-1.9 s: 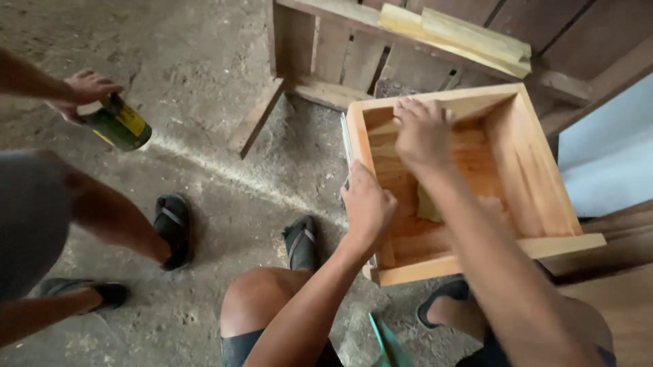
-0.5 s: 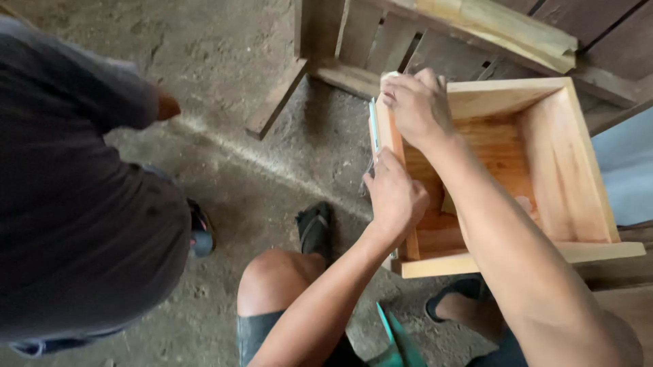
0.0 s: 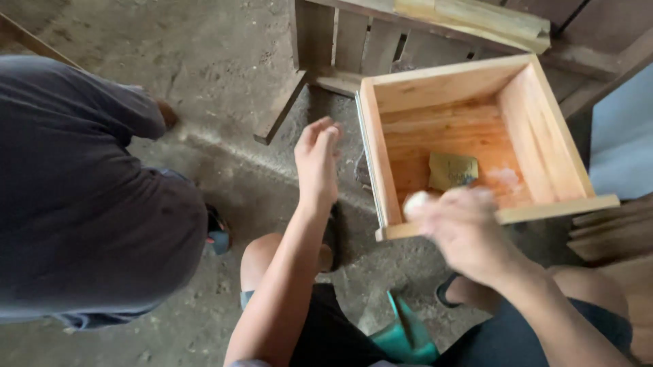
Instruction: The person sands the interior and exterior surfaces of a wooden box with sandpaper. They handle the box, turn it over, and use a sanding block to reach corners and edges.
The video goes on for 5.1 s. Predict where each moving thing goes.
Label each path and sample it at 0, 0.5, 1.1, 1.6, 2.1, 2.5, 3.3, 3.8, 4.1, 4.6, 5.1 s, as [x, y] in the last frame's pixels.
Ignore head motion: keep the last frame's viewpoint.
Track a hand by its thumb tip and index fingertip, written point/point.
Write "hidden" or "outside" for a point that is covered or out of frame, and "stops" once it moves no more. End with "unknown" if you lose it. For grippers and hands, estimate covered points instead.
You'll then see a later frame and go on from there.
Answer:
wooden drawer box: [469, 148] [469, 148] [483, 157] [477, 161] [477, 170] [470, 163] [463, 141] [474, 139] stops
small cream and reddish sandpaper piece: [416, 205] [346, 169] [366, 213] [356, 165] [348, 84] [441, 77] [521, 180] [470, 188] [464, 212] [463, 209] [347, 171]
left hand: [335, 133]/[334, 120] [359, 182]/[360, 168] [375, 203]/[362, 200] [359, 152]/[349, 157] [345, 78]/[340, 79] [447, 73]/[437, 64] [534, 168]/[525, 158] [455, 183]/[451, 184] [454, 215]/[450, 209] [457, 213]/[457, 208] [344, 185]/[331, 152]
right hand: [425, 217]/[418, 210] [421, 215]/[418, 201] [451, 199]/[461, 216] [446, 212]/[457, 229] [440, 220]/[454, 236] [438, 222]/[449, 233] [449, 201]/[453, 209] [472, 213]/[511, 174] [485, 212]/[498, 185] [486, 212]/[491, 190] [479, 183]/[482, 169]

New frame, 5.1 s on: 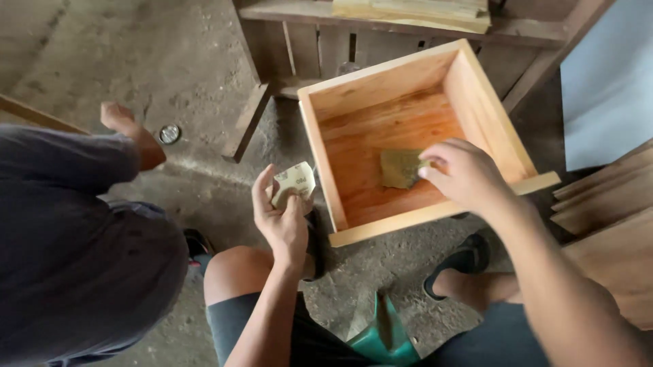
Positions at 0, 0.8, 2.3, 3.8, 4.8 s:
wooden drawer box: [413, 141] [423, 134] [428, 134] [435, 141] [407, 132]
small cream and reddish sandpaper piece: [294, 183] [329, 196] [344, 204] [328, 197] [308, 155]
olive and grey sandpaper sheet: [402, 168] [371, 111] [431, 192] [560, 152] [392, 198]
left hand: [294, 197]/[276, 169] [377, 234]/[341, 198] [360, 231]/[350, 220] [367, 224]/[351, 210] [347, 158]/[315, 141]
right hand: [424, 175]/[427, 161] [377, 104]/[379, 87] [441, 218]/[433, 206] [569, 165]/[564, 158] [392, 205]/[404, 193]

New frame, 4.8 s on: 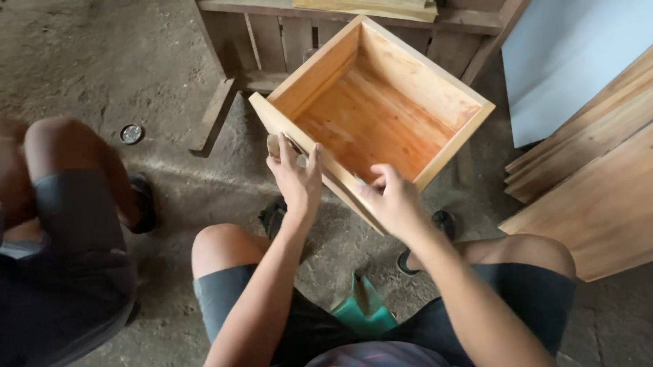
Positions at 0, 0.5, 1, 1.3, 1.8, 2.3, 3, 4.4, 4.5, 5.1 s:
wooden drawer box: [369, 120] [380, 123] [373, 125] [366, 120] [365, 127] [361, 121] [377, 137] [394, 85] [404, 82] [449, 86]
small cream and reddish sandpaper piece: [276, 146] [304, 164] [299, 162] [297, 164] [301, 166] [297, 165] [294, 167] hidden hidden [432, 69]
olive and grey sandpaper sheet: [360, 181] [473, 180] [446, 162] [407, 208] [496, 116] [505, 97] [522, 115] [422, 179] [406, 183] [420, 153]
left hand: [314, 146]/[281, 132] [359, 161]/[316, 154] [350, 161]/[312, 160] [345, 167]/[307, 161] [349, 168]/[314, 162] [347, 172]/[315, 163] [335, 155]/[322, 156] [402, 58]/[420, 41] [404, 60]/[431, 37] [422, 112]/[462, 61]
right hand: [360, 187]/[371, 175] [482, 189]/[476, 169] [436, 185]/[443, 152] [423, 199]/[416, 179] [486, 133]/[488, 124] [493, 129]/[496, 150] [517, 113]/[510, 123] [432, 157]/[428, 170] [411, 161]/[410, 170] [419, 155]/[422, 153]

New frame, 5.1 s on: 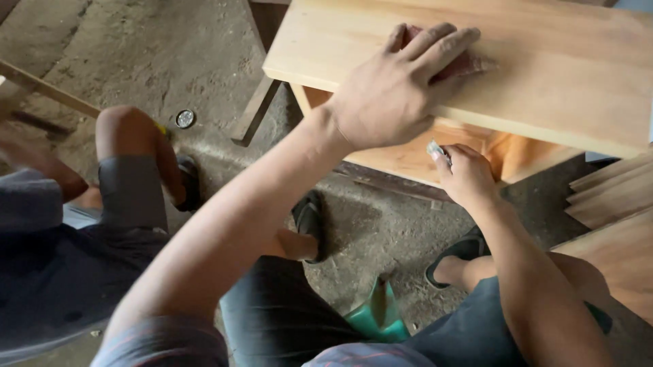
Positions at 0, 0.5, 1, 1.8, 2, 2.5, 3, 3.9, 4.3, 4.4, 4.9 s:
wooden drawer box: [474, 87] [444, 101] [444, 101] [444, 101] [444, 101] [423, 119] [421, 117] [417, 118] [424, 120] [421, 117] [418, 118]
small cream and reddish sandpaper piece: [451, 61] [381, 199] [397, 192] [415, 185] [416, 164] [387, 140] [383, 134] [361, 124] [363, 126] stops
olive and grey sandpaper sheet: [439, 153] [405, 227] [393, 227] [300, 104] [304, 101] [304, 90] stops
left hand: [436, 103]/[481, 56] [404, 251]/[387, 205] [383, 224]/[397, 221] [298, 113]/[296, 105] [297, 111]/[290, 85] [337, 113]/[322, 88] [332, 112]/[321, 88] [335, 114]/[317, 86] stops
right hand: [437, 154]/[441, 153] [419, 220]/[425, 215] [409, 241]/[410, 222] [422, 183]/[422, 184] [415, 163]/[420, 151] [373, 157]/[368, 147] [370, 143]/[369, 125] [352, 141]/[354, 129] [334, 139]/[339, 130] [334, 150]/[339, 140] [344, 131]/[346, 123]

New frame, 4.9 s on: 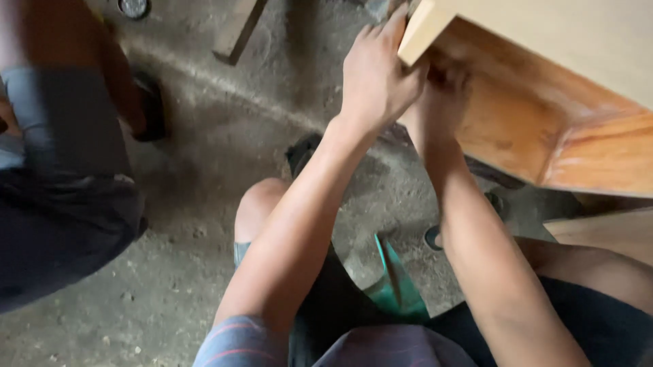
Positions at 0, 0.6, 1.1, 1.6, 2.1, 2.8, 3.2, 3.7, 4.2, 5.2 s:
wooden drawer box: [536, 80] [549, 76] [555, 87] [552, 86] [551, 80] [537, 88] [535, 99] [542, 84] [542, 83] [548, 85]
small cream and reddish sandpaper piece: [439, 74] [447, 60] [456, 106] [469, 77] [449, 75] [460, 90] [460, 89] [493, 81] hidden hidden
olive and grey sandpaper sheet: [382, 7] [379, 3] [391, 17] [391, 12] [379, 21] [375, 18] [380, 28] [379, 15] stops
right hand: [405, 74]/[409, 63] [469, 105]/[469, 102] [441, 119]/[441, 98] [453, 109]/[449, 84] [442, 104]/[437, 84] [461, 95]/[454, 82] [445, 90]/[442, 81] [465, 82]/[467, 71] [387, 106]/[393, 94] [384, 129]/[383, 120]

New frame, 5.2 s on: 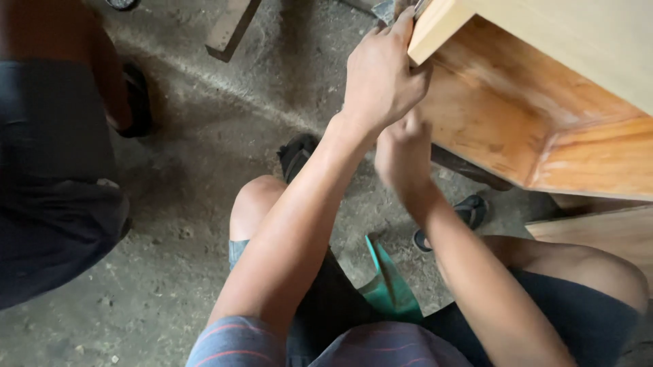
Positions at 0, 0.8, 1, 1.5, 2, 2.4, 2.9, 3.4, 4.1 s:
wooden drawer box: [541, 87] [549, 90] [552, 82] [541, 91] [569, 87] [566, 81] [568, 98] [543, 72] [534, 81]
small cream and reddish sandpaper piece: hidden hidden hidden [436, 87] [463, 113] [483, 133] [509, 159] [510, 146] [510, 129]
olive and grey sandpaper sheet: [389, 10] [391, 17] [389, 6] [387, 18] [390, 19] [385, 5] [396, 16] [374, 0] hidden
left hand: [422, 57]/[416, 9] [420, 61]/[419, 11] [425, 57]/[420, 12] [421, 60]/[418, 8] [419, 57]/[425, 12] [417, 59]/[424, 11] [430, 67]/[437, 21] [411, 26]/[398, 19] [406, 75]/[401, 69]
right hand: [383, 125]/[382, 116] [397, 108]/[404, 86] [395, 80]/[410, 53] [390, 91]/[414, 64] [432, 134]/[436, 120] [451, 151]/[457, 130] [499, 170]/[507, 153] [414, 154]/[426, 127] [495, 132]/[494, 120]

